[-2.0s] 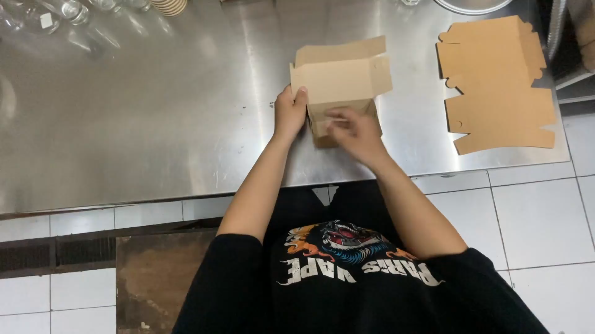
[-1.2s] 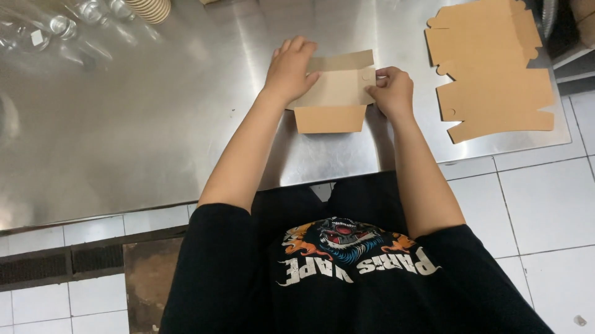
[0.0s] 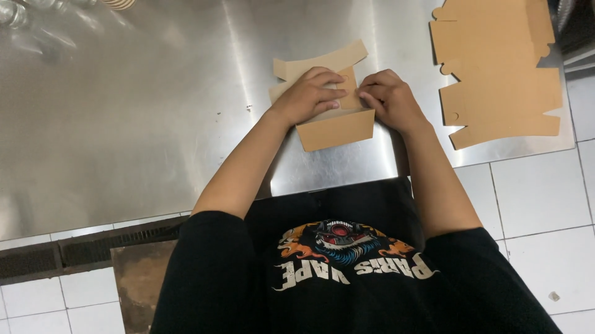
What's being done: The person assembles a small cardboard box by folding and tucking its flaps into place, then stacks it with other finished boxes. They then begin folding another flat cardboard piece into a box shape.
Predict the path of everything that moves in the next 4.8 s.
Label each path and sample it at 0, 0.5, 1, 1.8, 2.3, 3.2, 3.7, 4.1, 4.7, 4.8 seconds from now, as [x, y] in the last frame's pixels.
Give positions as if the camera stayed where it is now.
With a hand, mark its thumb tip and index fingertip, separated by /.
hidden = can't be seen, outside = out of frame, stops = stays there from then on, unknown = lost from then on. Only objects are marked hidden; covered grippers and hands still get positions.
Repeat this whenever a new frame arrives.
small brown cardboard box: [330, 100] [331, 102] [332, 101] [334, 103] [333, 102] [332, 99] [318, 93] [322, 64] [295, 70] [300, 63]
left hand: [338, 105]/[345, 94] [337, 103]/[346, 94] [341, 102]/[343, 94] [342, 100]/[344, 94] [342, 100]/[344, 93] [342, 98]/[343, 91] [318, 67]/[315, 65] [254, 139]/[256, 137] [328, 126]/[326, 106] [328, 116]/[325, 108]
right hand: [358, 92]/[361, 96] [357, 86]/[355, 85] [347, 79]/[370, 38] [354, 74]/[349, 63] [347, 55]/[348, 50] [350, 55]/[345, 52] [343, 76]/[344, 52] [352, 84]/[384, 77] [336, 102]/[342, 94] [351, 82]/[375, 58]

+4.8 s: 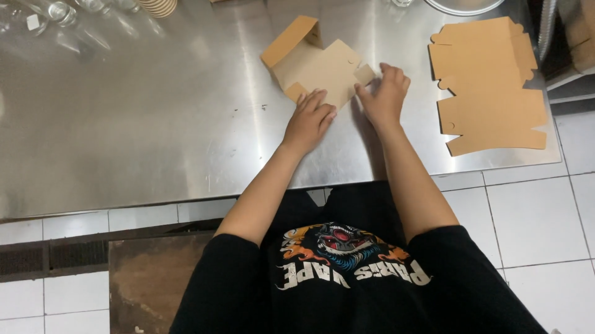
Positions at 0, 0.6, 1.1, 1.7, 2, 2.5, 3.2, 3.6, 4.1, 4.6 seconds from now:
small brown cardboard box: [314, 67] [319, 56] [319, 56] [325, 60] [320, 60] [320, 61] [321, 63] [322, 63] [330, 71] [329, 76]
left hand: [336, 115]/[334, 109] [344, 107]/[353, 95] [346, 108]/[353, 95] [344, 117]/[356, 106] [344, 113]/[344, 80] [350, 114]/[346, 87] [349, 115]/[346, 88] [337, 107]/[332, 79] [333, 114]/[326, 87] [307, 130]/[295, 97]
right hand: [359, 87]/[381, 67] [362, 96]/[359, 94] [361, 94]/[360, 94] [361, 78]/[375, 71] [346, 97]/[346, 81] [353, 73]/[352, 76] [356, 81]/[355, 84] [348, 70]/[367, 44] [375, 81]/[375, 88] [369, 123]/[366, 90]

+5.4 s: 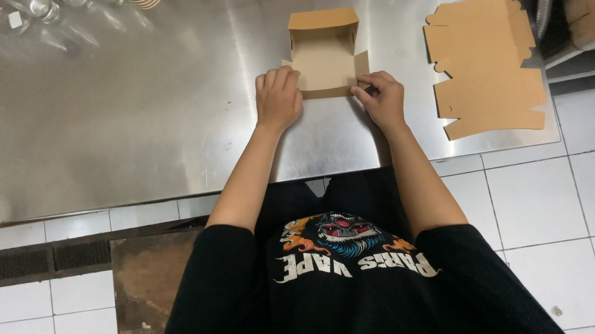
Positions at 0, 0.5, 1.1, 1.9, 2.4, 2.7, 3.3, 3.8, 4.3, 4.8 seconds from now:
small brown cardboard box: [324, 55] [317, 56] [314, 56] [317, 55] [318, 57] [329, 59] [338, 62] stops
left hand: [295, 87]/[298, 77] [347, 93]/[342, 93] [341, 93]/[343, 95] [344, 93]/[343, 93] [345, 99]/[345, 94] [345, 103]/[345, 89] [303, 99]/[306, 104] [305, 102]/[310, 105] stops
right hand: [352, 88]/[358, 78] [356, 88]/[353, 76] [353, 85]/[361, 77] [350, 88]/[351, 83] [351, 87]/[351, 83] [370, 87]/[371, 86] [320, 96]/[320, 96] stops

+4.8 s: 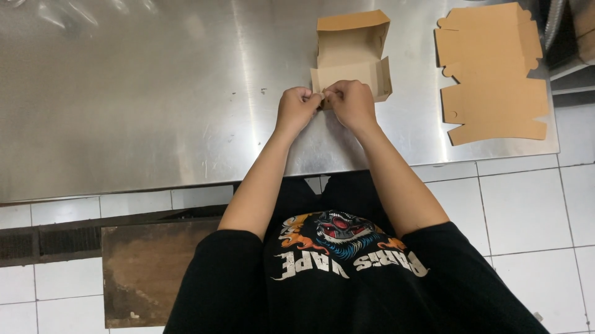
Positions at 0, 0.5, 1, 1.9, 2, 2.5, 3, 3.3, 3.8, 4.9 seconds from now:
small brown cardboard box: [352, 58] [353, 58] [353, 59] [353, 60] [353, 60] [351, 57] [356, 63] [358, 65] [355, 73] [333, 53]
left hand: [316, 100]/[319, 102] [317, 99]/[320, 101] [318, 101]/[321, 103] [317, 99]/[322, 101] [319, 98]/[323, 102] [320, 100]/[323, 101] [319, 93]/[321, 95] [319, 92]/[320, 91] [319, 102]/[307, 87] [359, 100]/[314, 76]
right hand: [330, 93]/[326, 92] [334, 96]/[326, 90] [331, 96]/[325, 91] [330, 91]/[326, 89] [324, 95]/[323, 91] [330, 95]/[323, 90] [327, 95]/[320, 88] [330, 90]/[325, 82] [361, 80]/[369, 76] [341, 105]/[336, 116]

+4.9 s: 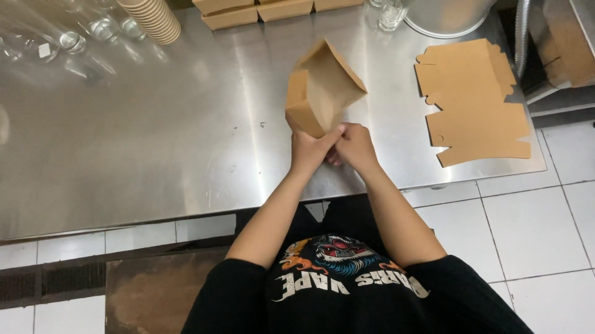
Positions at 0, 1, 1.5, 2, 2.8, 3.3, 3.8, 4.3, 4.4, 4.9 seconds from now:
small brown cardboard box: [322, 88] [339, 84] [317, 81] [338, 97] [341, 107] [333, 89] [324, 94] [318, 85] stops
left hand: [347, 128]/[307, 109] [297, 105]/[269, 80] [330, 120]/[316, 97] [322, 114]/[293, 94] [315, 120]/[302, 81] [309, 106]/[288, 79] [298, 92]/[286, 68] [290, 84]/[274, 72] [322, 98]/[260, 63] [341, 118]/[303, 66]
right hand: [332, 133]/[329, 143] [379, 109]/[383, 61] [349, 116]/[389, 67] [364, 98]/[369, 80] [351, 115]/[359, 70] [355, 100]/[353, 83] [349, 115]/[344, 88] [346, 101]/[342, 85] [347, 94]/[339, 81] [342, 94]/[337, 78]

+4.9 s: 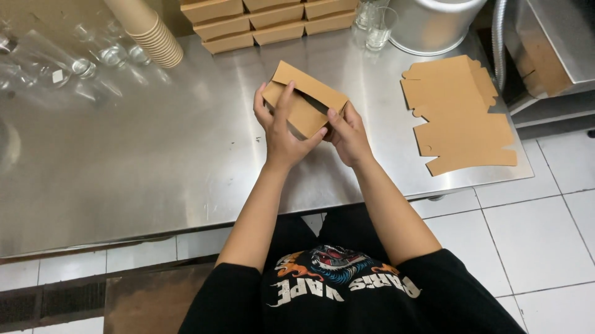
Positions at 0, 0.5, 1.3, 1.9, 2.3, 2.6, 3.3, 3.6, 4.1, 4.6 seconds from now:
small brown cardboard box: [305, 99] [300, 103] [309, 124] [319, 138] [318, 140] [312, 127] outside outside outside outside
left hand: [330, 130]/[293, 84] [326, 133]/[279, 75] [307, 138]/[275, 95] [309, 166]/[299, 124] [303, 166]/[298, 127] [294, 151]/[285, 109] outside outside outside unknown
right hand: [330, 108]/[326, 94] [317, 117]/[318, 99] [322, 136]/[327, 105] [334, 156]/[335, 132] [335, 157]/[334, 132] [331, 141]/[328, 116] outside outside outside [317, 78]/[316, 64]

